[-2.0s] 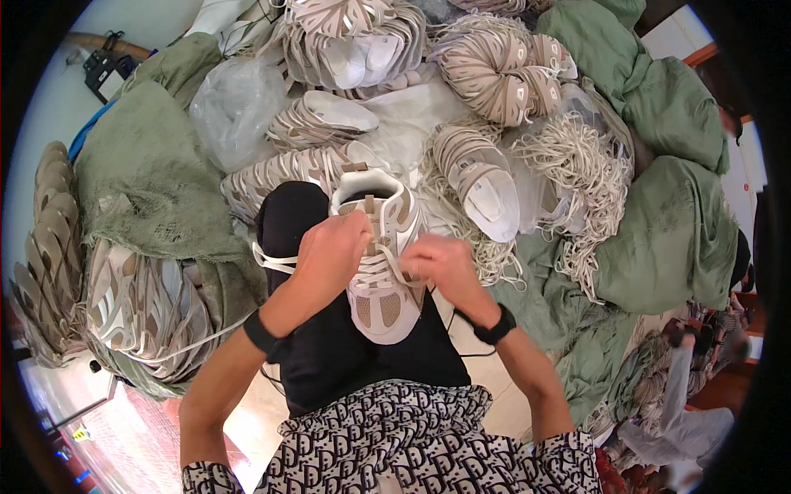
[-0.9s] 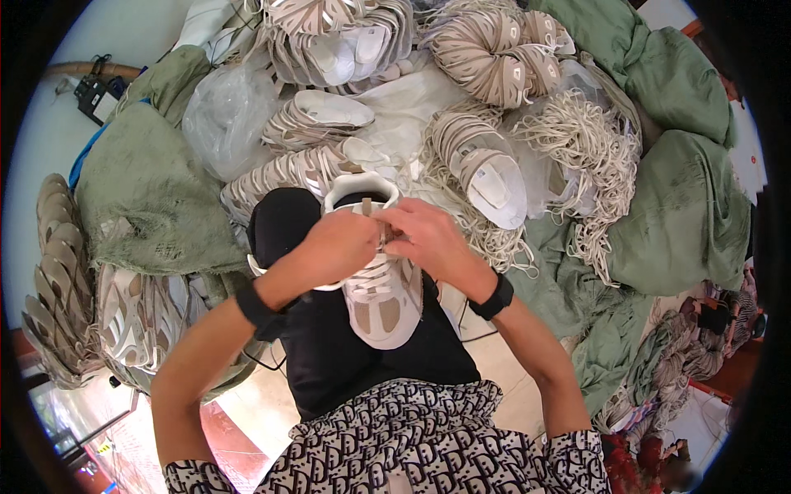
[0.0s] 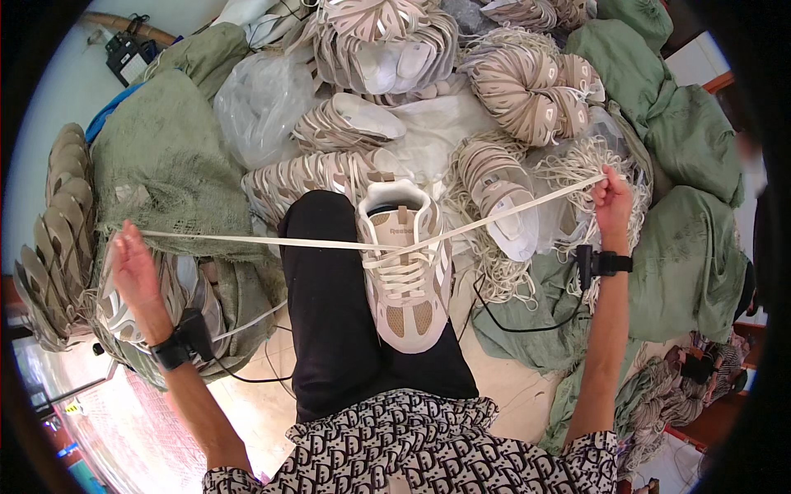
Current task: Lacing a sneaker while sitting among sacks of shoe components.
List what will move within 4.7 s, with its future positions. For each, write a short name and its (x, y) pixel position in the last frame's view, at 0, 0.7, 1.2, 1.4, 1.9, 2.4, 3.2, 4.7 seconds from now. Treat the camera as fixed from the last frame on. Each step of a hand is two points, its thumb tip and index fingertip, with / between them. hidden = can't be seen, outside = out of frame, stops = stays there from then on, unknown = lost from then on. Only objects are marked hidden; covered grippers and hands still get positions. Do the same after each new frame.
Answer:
flat cream shoelace: (400, 257) (399, 256) (395, 260) (396, 264) (397, 272) (394, 269) (395, 273) (400, 278)
left hand: (116, 243)/(119, 229) (189, 193)/(191, 174) (349, 232)/(349, 229) (360, 245)/(358, 245) (370, 261)/(369, 256) (364, 255)/(355, 254) (376, 255)/(373, 249) (403, 266)/(403, 257)
right hand: (612, 168)/(603, 165) (578, 181)/(570, 179) (416, 216)/(409, 217) (396, 247)/(403, 244) (399, 260)/(401, 259) (436, 251)/(432, 246) (418, 265)/(416, 259) (424, 261)/(425, 238)

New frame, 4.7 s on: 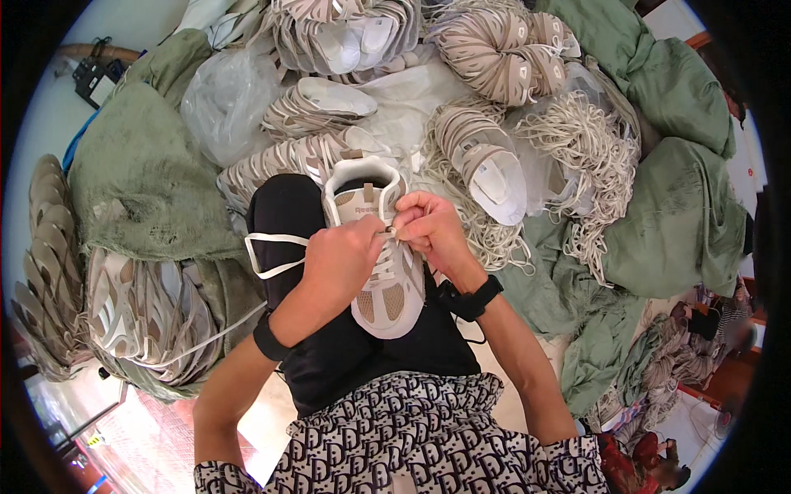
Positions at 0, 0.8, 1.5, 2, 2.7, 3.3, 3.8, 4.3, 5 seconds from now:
flat cream shoelace: (378, 253) (374, 252) (373, 253) (375, 252) (373, 250) (365, 242) (366, 242) (366, 245) (367, 254)
left hand: (380, 239)/(378, 230) (357, 224)/(358, 218) (365, 222)/(363, 218) (364, 226)/(360, 224) (363, 216)/(354, 219) (283, 217)/(283, 211) (320, 237)/(317, 238) (332, 234)/(329, 234) (337, 245)/(334, 244)
right hand: (402, 233)/(400, 207) (400, 245)/(388, 228) (397, 234)/(396, 234) (400, 244)/(401, 238) (397, 240)/(397, 235) (423, 205)/(415, 198) (396, 224)/(387, 210) (365, 213)/(355, 200) (369, 250)/(368, 248)

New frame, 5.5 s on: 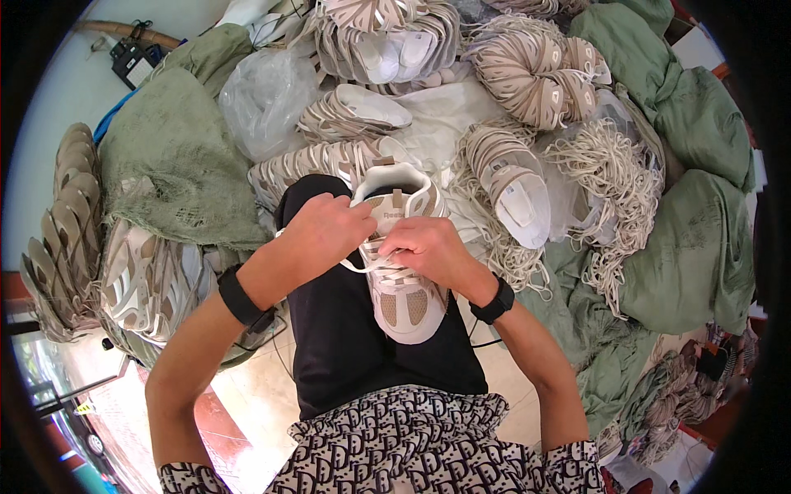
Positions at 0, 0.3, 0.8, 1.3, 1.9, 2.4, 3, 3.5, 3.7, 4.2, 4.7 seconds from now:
beige and white sneaker: (404, 254) (402, 255) (406, 254) (403, 252) (402, 252) (405, 253) (405, 257) (403, 258) (404, 258) (395, 255) (391, 244)
flat cream shoelace: (389, 264) (389, 267) (391, 266) (396, 264) (397, 259) (397, 254) (399, 258) (397, 257) (398, 259) (389, 258) (383, 234)
left hand: (353, 238)/(360, 231) (355, 243)/(348, 241) (388, 231)/(385, 226) (398, 256)/(402, 252) (386, 246)/(397, 242) (392, 210)/(391, 211) (407, 221)/(413, 219) (410, 221)/(407, 218) (395, 222)/(390, 218) (393, 199)/(399, 207) (142, 191)/(148, 179)
right hand: (392, 255)/(388, 253) (391, 259)/(386, 257) (398, 261)/(389, 255) (394, 253)/(388, 193) (401, 253)/(403, 217) (426, 234)/(429, 229) (426, 236)/(432, 232) (428, 230)/(428, 211) (428, 233)/(420, 197) (373, 243)/(371, 234) (592, 121)/(577, 117)

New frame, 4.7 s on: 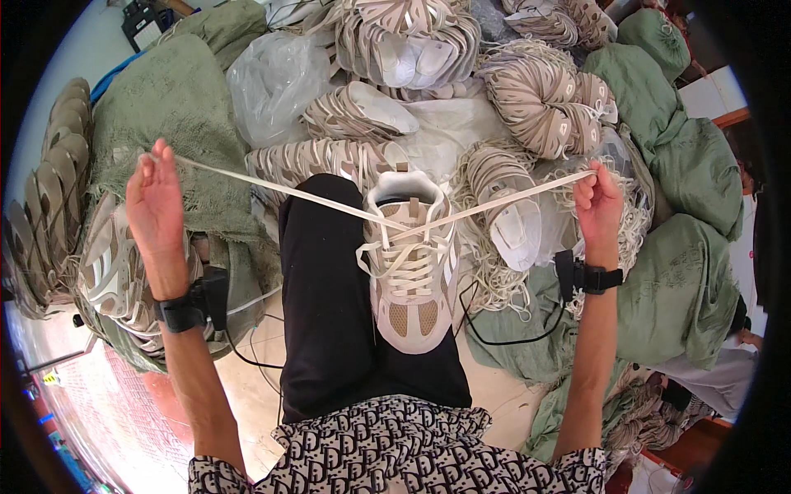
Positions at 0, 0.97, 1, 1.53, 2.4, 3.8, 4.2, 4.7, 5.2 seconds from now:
beige and white sneaker: (410, 262) (408, 261) (408, 261) (410, 266) (410, 268) (429, 266) (413, 266) (415, 272) (422, 262)
flat cream shoelace: (404, 251) (403, 250) (403, 250) (400, 263) (401, 269) (418, 259) (404, 265) (402, 267) (413, 252)
left hand: (137, 164)/(146, 152) (164, 153)/(176, 139) (181, 152)/(194, 137) (367, 230)/(368, 224) (369, 236)/(366, 234) (439, 132)/(442, 139) (411, 220)/(407, 219) (421, 229)/(422, 228) (319, 95)/(324, 89)
right hand: (604, 165)/(591, 158) (614, 183)/(606, 178) (595, 180)/(587, 176) (407, 267)/(412, 261) (405, 266)/(409, 260) (439, 235)/(444, 234) (433, 235)/(439, 234) (431, 237)/(437, 236) (478, 228)/(470, 196)

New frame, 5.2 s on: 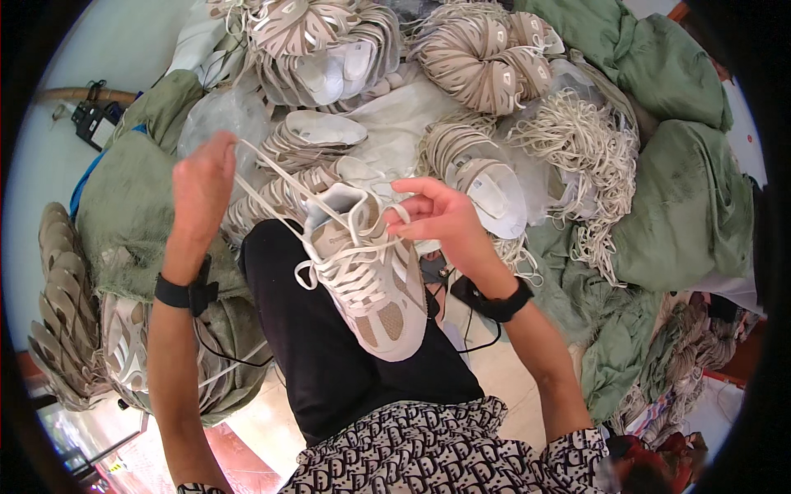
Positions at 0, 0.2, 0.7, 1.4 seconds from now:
beige and white sneaker: (367, 274) (367, 272) (342, 245) (524, 188)
flat cream shoelace: (355, 268) (354, 267) (303, 240) (522, 192)
left hand: (229, 157)/(231, 150) (254, 164)/(250, 166) (280, 197)/(286, 185) (344, 261)/(332, 245)
right hand: (410, 224)/(395, 194) (418, 249)/(420, 224) (366, 258)/(358, 228) (558, 196)/(545, 168)

